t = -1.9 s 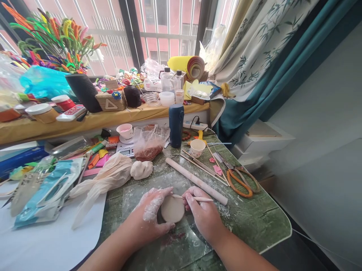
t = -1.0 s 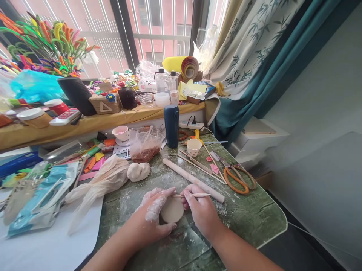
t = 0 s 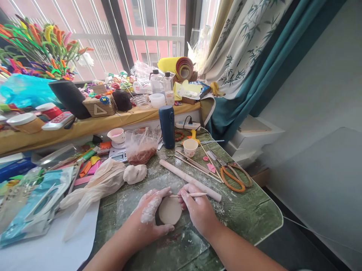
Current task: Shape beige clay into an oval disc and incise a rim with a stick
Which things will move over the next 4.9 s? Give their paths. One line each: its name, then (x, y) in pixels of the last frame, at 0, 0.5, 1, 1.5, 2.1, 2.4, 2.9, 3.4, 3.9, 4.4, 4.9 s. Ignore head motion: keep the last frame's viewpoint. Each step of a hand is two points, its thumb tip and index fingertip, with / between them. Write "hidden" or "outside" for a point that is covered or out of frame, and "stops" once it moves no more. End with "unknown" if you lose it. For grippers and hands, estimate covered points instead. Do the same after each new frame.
right hand: (182, 190)/(178, 198) (181, 192)/(178, 200) (179, 195)/(176, 203) (179, 194)/(177, 202) (177, 197)/(176, 206) (179, 193)/(177, 201) (179, 194)/(176, 201) (180, 192)/(177, 199) (182, 190)/(179, 197) stops

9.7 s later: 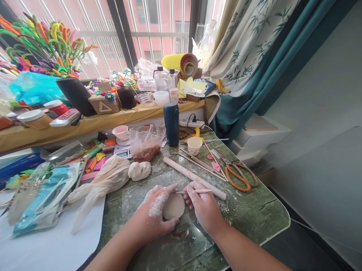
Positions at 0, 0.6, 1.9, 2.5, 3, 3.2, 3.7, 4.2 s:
left hand: (170, 220)/(177, 189) (173, 217)/(175, 187) (168, 224)/(175, 190) (175, 227)/(177, 190) (171, 224)/(176, 190) (172, 224)/(176, 189) (174, 223)/(177, 189) (175, 225)/(175, 188)

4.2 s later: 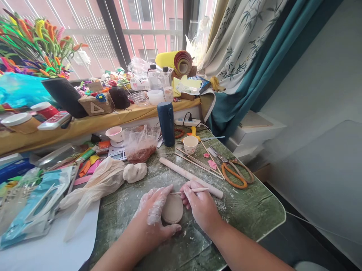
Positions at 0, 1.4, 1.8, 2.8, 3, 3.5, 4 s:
left hand: (172, 226)/(172, 188) (172, 222)/(174, 191) (170, 225)/(175, 191) (172, 226)/(175, 189) (171, 222)/(176, 191) (176, 221)/(175, 192) (175, 225)/(184, 190)

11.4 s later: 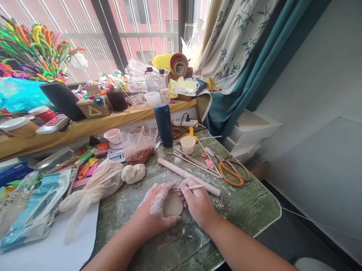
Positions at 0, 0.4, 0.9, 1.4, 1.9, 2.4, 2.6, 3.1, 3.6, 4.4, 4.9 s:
left hand: (176, 217)/(177, 186) (175, 217)/(176, 186) (176, 218)/(175, 185) (170, 220)/(175, 186) (175, 216)/(177, 187) (176, 217)/(177, 187) (177, 215)/(176, 187) (174, 219)/(178, 188) (171, 225)/(177, 187) (176, 221)/(176, 188) (179, 217)/(179, 187)
right hand: (182, 184)/(179, 191) (185, 183)/(181, 190) stops

